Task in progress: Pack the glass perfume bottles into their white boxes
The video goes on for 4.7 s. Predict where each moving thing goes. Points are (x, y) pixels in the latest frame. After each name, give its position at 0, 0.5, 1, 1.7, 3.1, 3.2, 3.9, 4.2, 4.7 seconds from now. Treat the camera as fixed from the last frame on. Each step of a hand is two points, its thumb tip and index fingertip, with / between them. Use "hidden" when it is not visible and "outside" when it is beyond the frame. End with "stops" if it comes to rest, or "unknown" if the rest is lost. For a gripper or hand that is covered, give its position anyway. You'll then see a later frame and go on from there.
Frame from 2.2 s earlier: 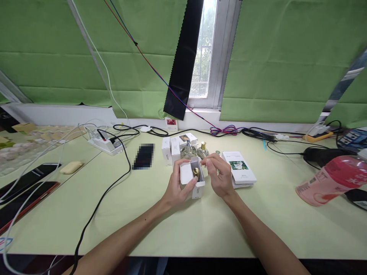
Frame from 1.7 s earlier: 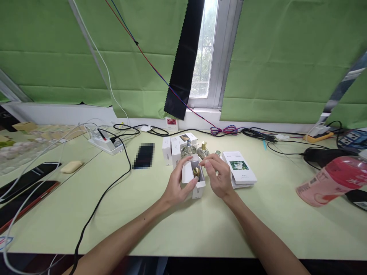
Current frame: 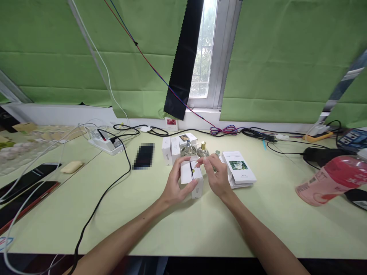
left hand: (197, 179)/(191, 159) (196, 175)/(191, 157) (196, 174)/(194, 164) (194, 174)/(190, 155) (188, 168)/(195, 163) (187, 167)/(195, 163) (188, 171)/(197, 162) (191, 173)/(198, 163) (190, 170)/(197, 163)
right hand: (205, 160)/(196, 167) (203, 160)/(196, 168) (205, 161)/(200, 160) (203, 160)/(197, 164) (201, 162)/(200, 158) (202, 163)/(201, 158) stops

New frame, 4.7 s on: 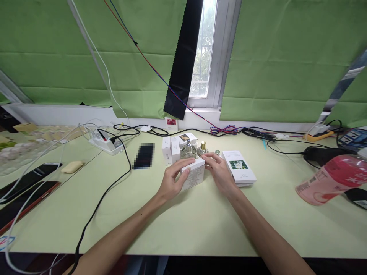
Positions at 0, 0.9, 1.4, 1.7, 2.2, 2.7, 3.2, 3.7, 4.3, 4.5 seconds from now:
left hand: (190, 169)/(196, 162) (189, 167)/(196, 162) (190, 168)/(196, 162) (187, 165)/(195, 162) (186, 163)/(195, 162) (187, 163)/(194, 161) (187, 163)/(192, 162) (187, 164)/(192, 162) stops

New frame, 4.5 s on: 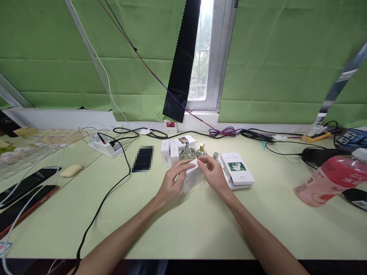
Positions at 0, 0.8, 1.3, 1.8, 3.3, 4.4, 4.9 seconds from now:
white perfume box: (192, 176) (190, 173) (187, 174) (180, 175) (167, 165) stops
left hand: (186, 169)/(196, 166) (194, 178)/(199, 165) (190, 178)/(196, 166) (184, 176)/(188, 170) (170, 166)/(171, 158) (176, 163)/(170, 154) (173, 163)/(168, 159)
right hand: (197, 161)/(196, 161) (198, 159)/(197, 170) (194, 162)/(192, 167) (187, 172)/(186, 168) (183, 176)/(183, 172) stops

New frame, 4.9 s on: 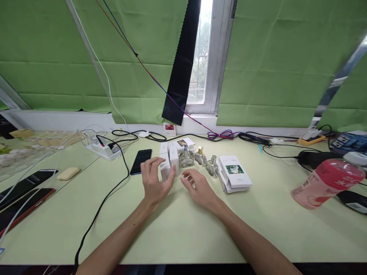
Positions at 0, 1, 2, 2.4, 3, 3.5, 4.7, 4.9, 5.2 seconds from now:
glass perfume bottle with silver cap: (212, 167) (211, 165) (209, 165) (209, 165) (208, 164) hidden (205, 162) stops
left hand: (172, 166)/(167, 161) (190, 183)/(191, 186) stops
right hand: (183, 179)/(181, 178) (208, 164)/(208, 154) (206, 167)/(207, 155) (208, 168)/(207, 155) (210, 168)/(208, 155) (212, 167)/(209, 154) (205, 169)/(205, 150) (205, 168)/(206, 149) (205, 166)/(207, 148)

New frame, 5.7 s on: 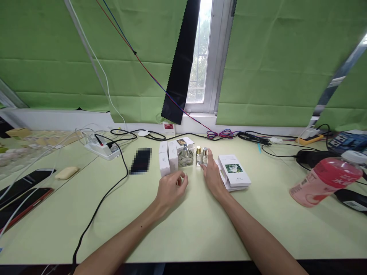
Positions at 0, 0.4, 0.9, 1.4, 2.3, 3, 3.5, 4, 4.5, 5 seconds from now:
white box with green flower picture: (234, 170) (234, 170) (234, 170) (234, 170) (234, 170) (225, 168) (200, 184) (198, 181) (195, 180) (195, 180)
left hand: (186, 176)/(183, 183) (183, 175)/(180, 183) (182, 176)/(180, 183) (183, 176)/(180, 184) (192, 189)/(190, 196) (193, 189)/(190, 196) (196, 197)/(188, 200) (194, 195)/(189, 187) (195, 192)/(192, 180) (191, 187)/(190, 178)
right hand: (203, 164)/(207, 147) (202, 164)/(208, 148) (200, 165)/(209, 148) (198, 166)/(209, 148) (214, 158)/(218, 147) (219, 158)/(225, 148) (193, 171)/(196, 162) (194, 163)/(195, 166) stops

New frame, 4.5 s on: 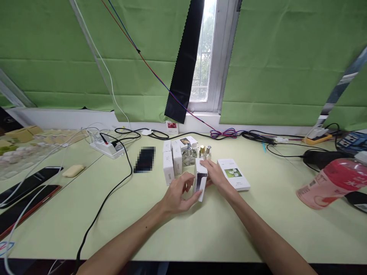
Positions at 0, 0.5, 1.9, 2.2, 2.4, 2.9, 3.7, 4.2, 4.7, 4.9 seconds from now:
white box with green flower picture: (201, 180) (201, 179) (196, 176) (197, 176) (196, 176) (197, 175) (196, 172) (198, 172) stops
left hand: (199, 191)/(197, 179) (196, 187)/(194, 177) (195, 180)/(195, 165) (197, 181)/(194, 162) (196, 180)/(194, 162) (195, 178)/(194, 162) (193, 175)/(196, 166) (193, 175)/(198, 166) stops
right hand: (200, 160)/(199, 165) (200, 160)/(199, 166) (201, 161)/(198, 167) (199, 165)/(197, 168) (200, 163)/(199, 169) (204, 159)/(202, 178) (203, 159)/(203, 181) (215, 151)/(208, 160) (212, 154)/(206, 161) (212, 156)/(206, 159)

